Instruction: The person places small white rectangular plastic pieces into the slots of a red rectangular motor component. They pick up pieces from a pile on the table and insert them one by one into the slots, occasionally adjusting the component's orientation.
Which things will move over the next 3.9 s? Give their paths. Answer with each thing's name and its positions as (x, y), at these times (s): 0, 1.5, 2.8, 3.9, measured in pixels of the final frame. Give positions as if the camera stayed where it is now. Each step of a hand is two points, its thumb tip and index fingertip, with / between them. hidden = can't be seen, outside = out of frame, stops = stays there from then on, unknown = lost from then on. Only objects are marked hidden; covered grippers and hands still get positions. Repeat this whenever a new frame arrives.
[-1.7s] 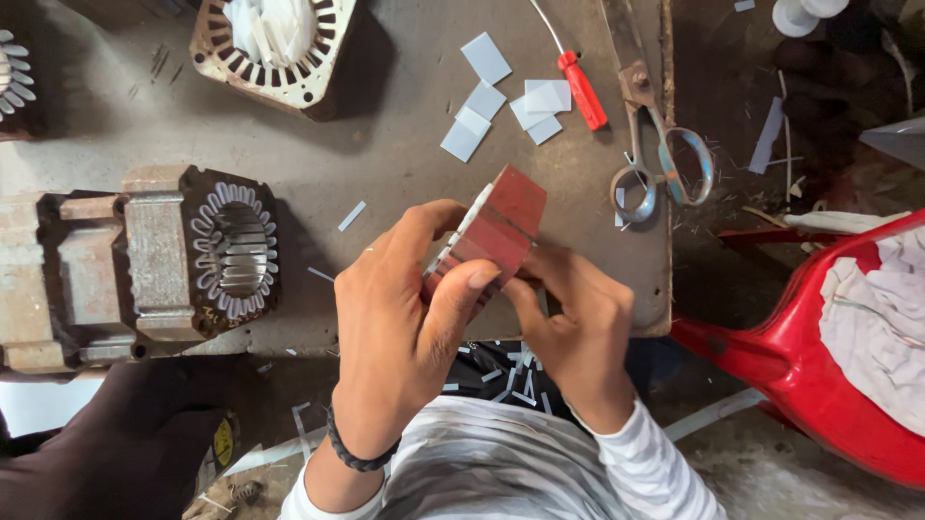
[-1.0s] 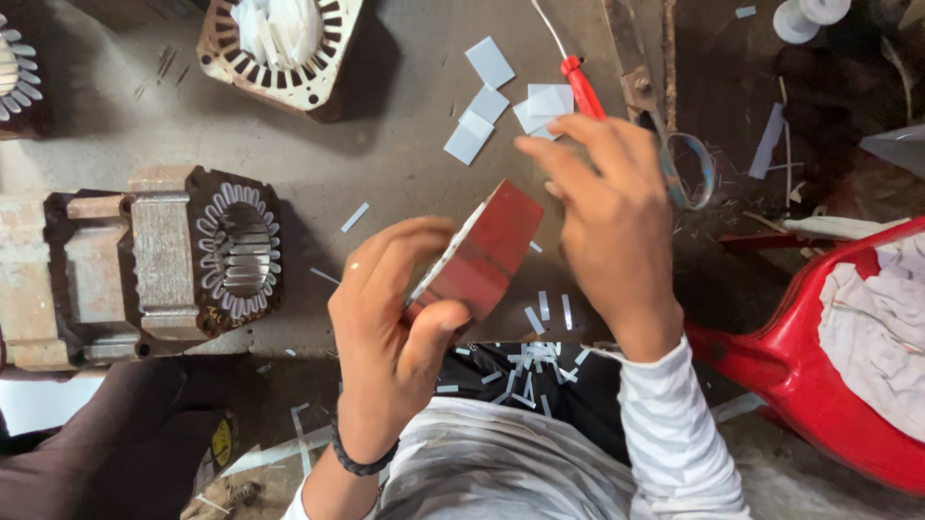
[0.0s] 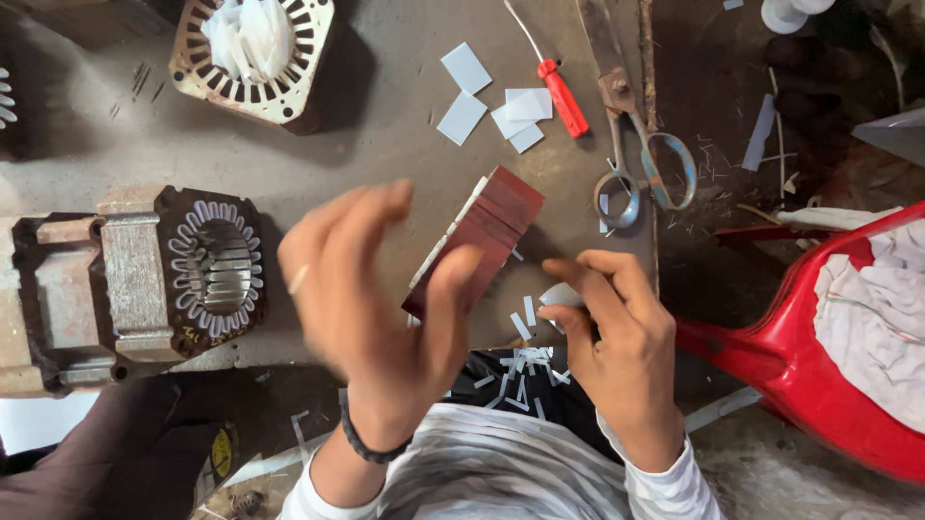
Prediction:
red motor stator core: (477, 241) (477, 241) (472, 225) (453, 238)
white rectangular plastic piece: (561, 296) (561, 340) (483, 268) hidden
left hand: (452, 251)/(410, 232) (541, 367)/(538, 324) (473, 227)/(485, 194) (406, 270)/(436, 222)
right hand: (548, 301)/(559, 264) (579, 334)/(585, 318) (498, 278)/(506, 259) (517, 210)/(455, 147)

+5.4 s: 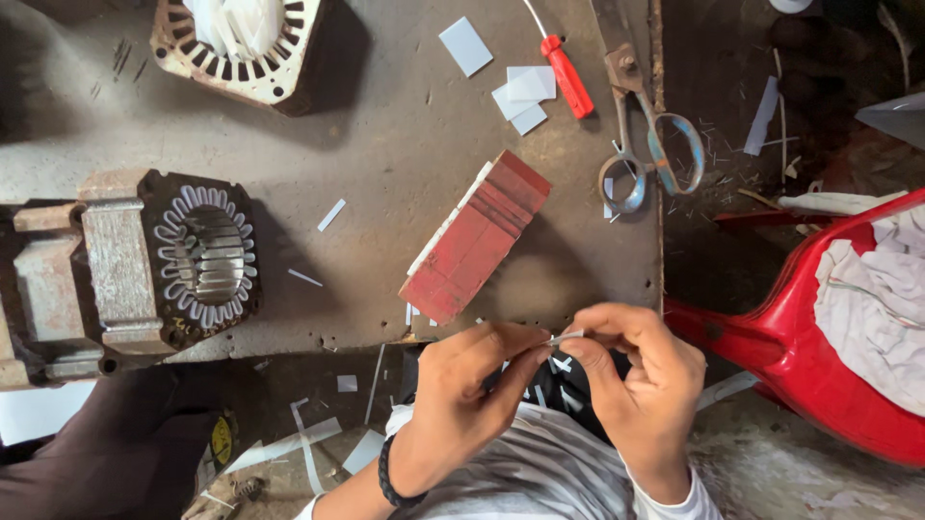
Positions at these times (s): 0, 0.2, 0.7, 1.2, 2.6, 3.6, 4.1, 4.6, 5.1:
red motor stator core: (476, 237) (476, 237) (476, 237) (476, 237) (467, 210) (479, 233) stops
white rectangular plastic piece: (561, 339) (559, 340) (528, 351) (511, 272) hidden hidden hidden hidden hidden
white rectangular plastic piece: (512, 100) (512, 100) (512, 100) (512, 100) (512, 100) (557, 229) (570, 229) (571, 234) (561, 334)
left hand: (545, 353)/(540, 338) (538, 355)/(540, 334) (515, 363)/(523, 368) (440, 348)/(389, 283) (428, 276)/(419, 192) (460, 296)/(421, 208) (489, 368)/(484, 350) (523, 334)/(524, 312) (545, 342)/(538, 327)
right hand: (565, 329)/(584, 312) (573, 330)/(585, 323) (553, 362)/(547, 341) (532, 272)/(538, 263) (510, 235)/(543, 221) (554, 248)/(581, 218) (554, 250)/(593, 227) (562, 251)/(598, 237) (574, 328)/(590, 309)

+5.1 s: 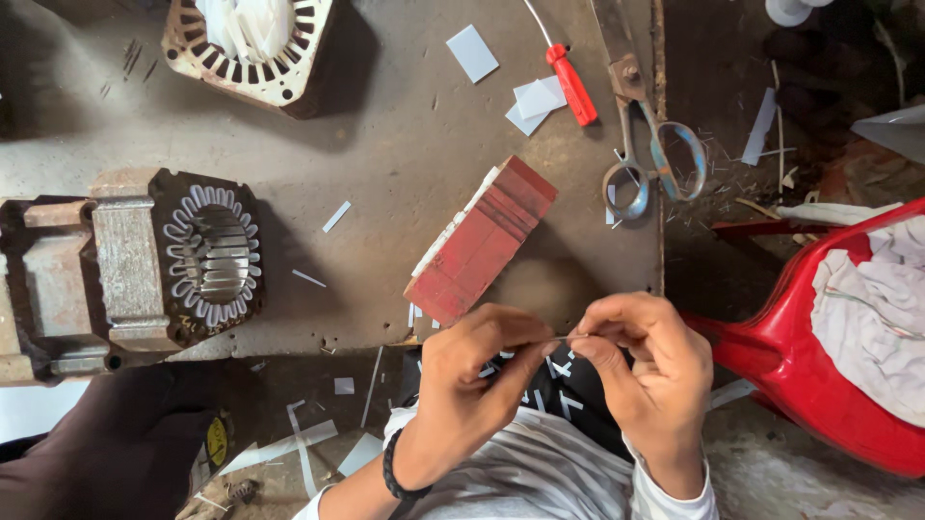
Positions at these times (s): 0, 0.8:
white rectangular plastic piece: (567, 338) (547, 360)
left hand: (549, 346)/(543, 332) (528, 363)/(537, 360)
right hand: (578, 333)/(594, 314) (570, 334)/(571, 340)

